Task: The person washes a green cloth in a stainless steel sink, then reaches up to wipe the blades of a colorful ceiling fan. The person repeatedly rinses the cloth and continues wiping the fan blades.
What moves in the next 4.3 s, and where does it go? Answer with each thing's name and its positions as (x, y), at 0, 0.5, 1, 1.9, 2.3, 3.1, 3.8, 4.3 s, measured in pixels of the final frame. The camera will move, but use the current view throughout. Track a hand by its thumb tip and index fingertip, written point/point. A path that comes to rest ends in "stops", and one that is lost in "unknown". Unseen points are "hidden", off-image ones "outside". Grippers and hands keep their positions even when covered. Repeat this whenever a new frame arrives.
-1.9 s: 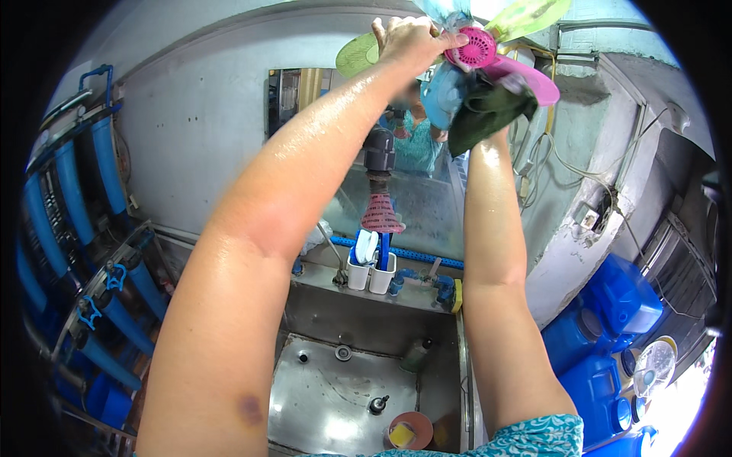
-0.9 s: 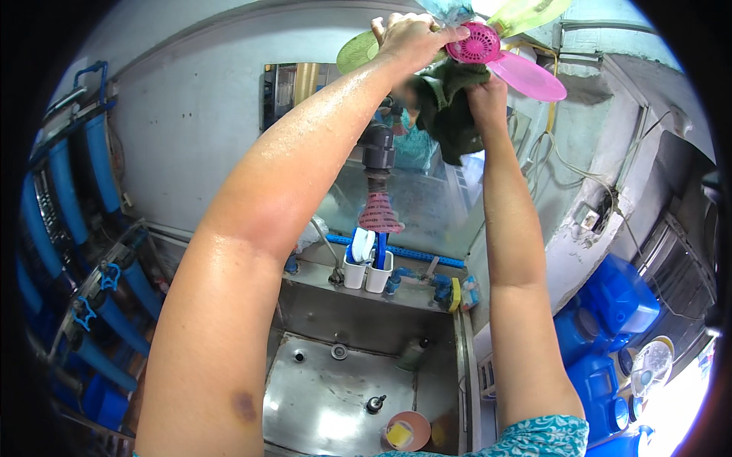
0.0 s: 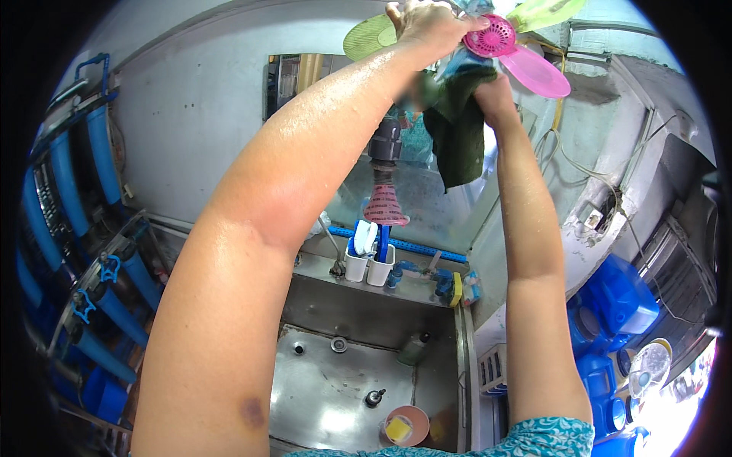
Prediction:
green cloth: (457, 123) (461, 201) (465, 112) (506, 102) (485, 149) (461, 63) (460, 77) (495, 45)
colorful ceiling fan: (489, 37) (484, 40) (486, 42) (486, 37) (484, 38) (476, 25) (472, 32) (485, 37)
left hand: (484, 24)/(446, 24) (481, 37)/(446, 35) (476, 37)/(456, 55) (473, 31)/(454, 48) (473, 25)/(454, 43) (435, 1)/(458, 23) (428, 3)/(440, 31) (443, 3)/(430, 26)
right hand: (460, 82)/(459, 76) (479, 167)/(487, 158) (497, 107)/(486, 93) (518, 87)/(510, 66) (500, 118)/(500, 107) (448, 83)/(444, 43) (450, 92)/(436, 64) (463, 39)/(489, 17)

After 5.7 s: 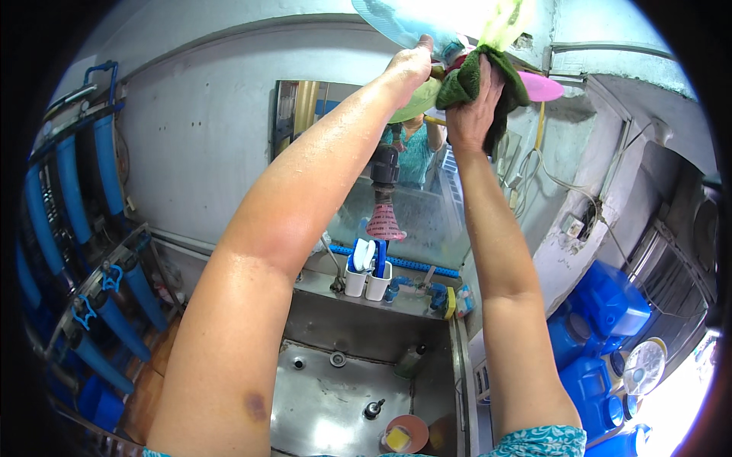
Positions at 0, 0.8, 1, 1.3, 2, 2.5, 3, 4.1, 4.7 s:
green cloth: (483, 86) (351, 208) (295, 144) (374, 94) (411, 127) (400, 121) (404, 112) (403, 106) (326, 101)
left hand: (425, 37)/(417, 60) (313, 173)/(349, 167) (277, 129)/(295, 121) (370, 92)/(375, 85) (408, 109)/(419, 106) (405, 98)/(410, 97) (395, 84)/(392, 75) (393, 64)/(406, 59) (321, 75)/(329, 76)
right hand: (457, 86)/(482, 57) (437, 149)/(425, 152) (450, 127)/(455, 133) (425, 93)/(424, 94) (450, 101)/(445, 101) (446, 89)/(441, 87) (420, 68)/(420, 64) (434, 86)/(434, 82) (429, 83)/(428, 78)

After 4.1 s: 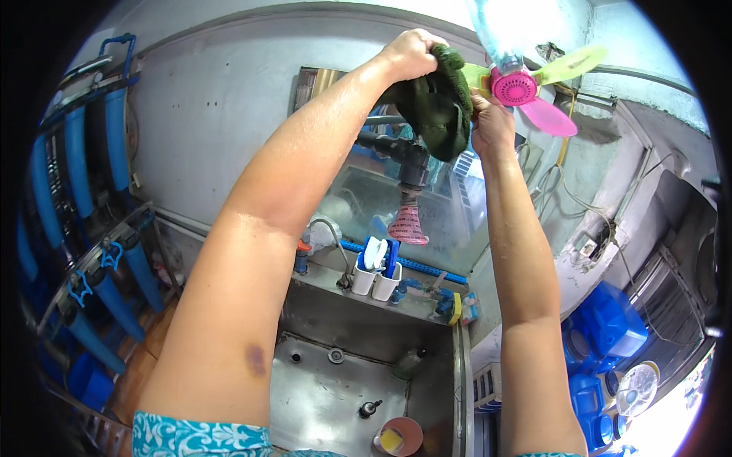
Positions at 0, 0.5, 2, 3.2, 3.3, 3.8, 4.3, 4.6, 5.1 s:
green cloth: (437, 103) (356, 89) (423, 103) (441, 124) (447, 127) (328, 101) (425, 113) (426, 127) (435, 126)
left hand: (431, 60)/(445, 57) (354, 61)/(361, 64) (417, 69)/(429, 70) (456, 77)/(468, 70) (455, 77)/(467, 69) (303, 69)/(315, 68) (454, 76)/(456, 50) (447, 74)/(455, 62) (460, 73)/(467, 63)
right hand: (470, 88)/(470, 83) (465, 83)/(464, 79) (458, 69)/(454, 72) (470, 98)/(468, 91) (480, 100)/(476, 94) (485, 111)/(487, 112) (501, 113)/(502, 112) (508, 114)/(510, 114) (503, 112)/(509, 114)

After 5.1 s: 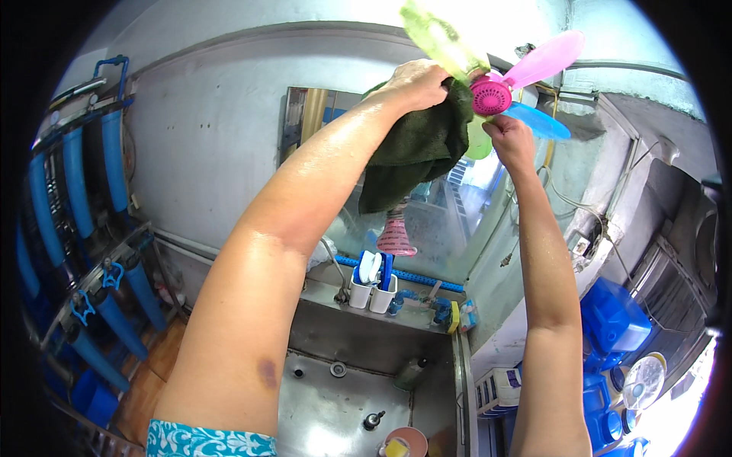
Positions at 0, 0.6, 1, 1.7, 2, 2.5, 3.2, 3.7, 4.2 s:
green cloth: (417, 143) (377, 164) (331, 113) (434, 114) (396, 113) (347, 73) (375, 158) (369, 136) (372, 118)
left hand: (439, 87)/(445, 77) (356, 103)/(374, 91) (320, 90)/(329, 88) (405, 74)/(428, 65) (367, 62)/(384, 55) (378, 47)/(372, 44) (391, 109)/(394, 108) (370, 106)/(365, 108) (385, 112)/(381, 110)
right hand: (484, 122)/(490, 124) (459, 96)/(458, 97) (461, 88)/(454, 84) (443, 81)/(443, 80) (445, 83)/(448, 87) (451, 104)/(455, 105) (462, 107)/(460, 106) (452, 107)/(454, 105) (449, 113)/(451, 111)

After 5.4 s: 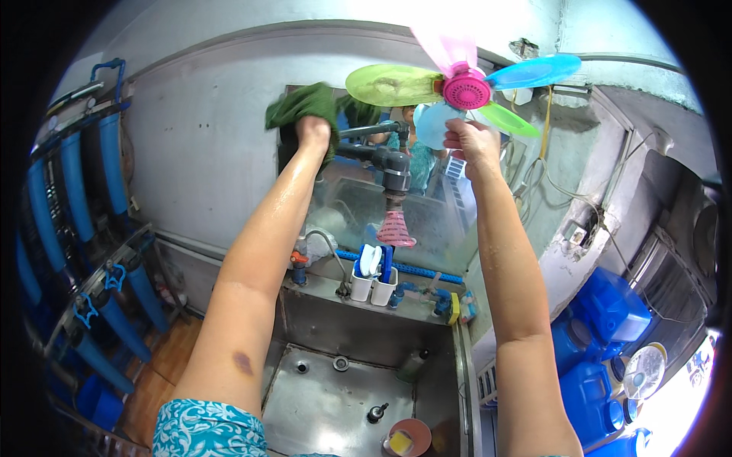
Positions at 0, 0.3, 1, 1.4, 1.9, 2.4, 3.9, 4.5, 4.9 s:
green cloth: (304, 111) (383, 104) (380, 152) (404, 143) (365, 141) (414, 123) (346, 87) (405, 149) (388, 150)
left hand: (324, 93)/(329, 95) (410, 69)/(402, 60) (380, 106)/(383, 101) (428, 89)/(425, 88) (354, 86)/(362, 88) (380, 66)/(395, 57) (354, 22)/(360, 24) (438, 96)/(434, 92) (393, 106)/(405, 99)
right hand: (449, 127)/(450, 125) (440, 98)/(435, 94) (450, 104)/(446, 100) (449, 102)/(447, 96) (447, 96)/(444, 92) (437, 83)/(433, 86) (486, 113)/(482, 105) (512, 96)/(498, 87) (508, 95)/(498, 89)

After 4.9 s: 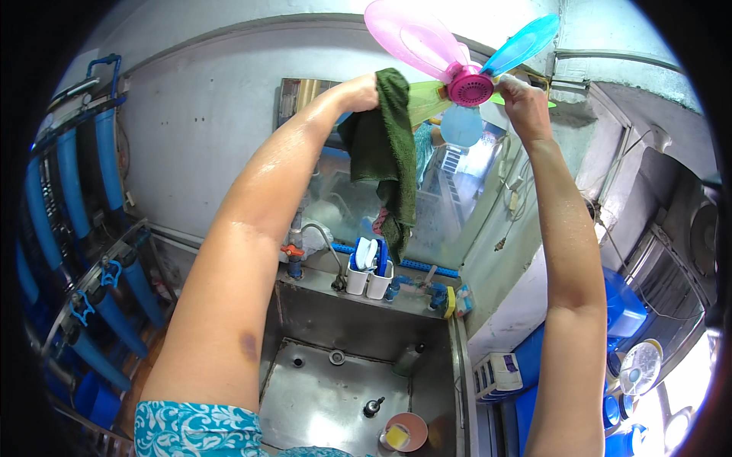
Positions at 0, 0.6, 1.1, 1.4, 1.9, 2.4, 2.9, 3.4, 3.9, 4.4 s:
green cloth: (384, 143) (383, 124) (400, 133) (312, 120) (342, 338) (354, 355) (346, 345) (346, 363) (342, 349) (342, 369)
colorful ceiling fan: (470, 88) (467, 87) (467, 83) (467, 90) (468, 150) (468, 150) (468, 150) hidden hidden hidden
left hand: (389, 98)/(401, 92) (354, 84)/(362, 80) (369, 59)/(373, 57) (287, 56)/(299, 53) (349, 320)/(340, 306) (294, 266)/(289, 256) (352, 317)/(360, 317) (360, 330)/(354, 326) (330, 319)/(342, 320) (345, 340)/(347, 344)
right hand: (505, 89)/(495, 83) (496, 97)/(492, 91) (491, 111)/(485, 100) (488, 113)/(485, 99) (335, 352)/(351, 316) (381, 326)/(359, 328) (350, 339)/(356, 339) (359, 341)/(355, 327) (362, 333)/(358, 331) (352, 335)/(357, 346)

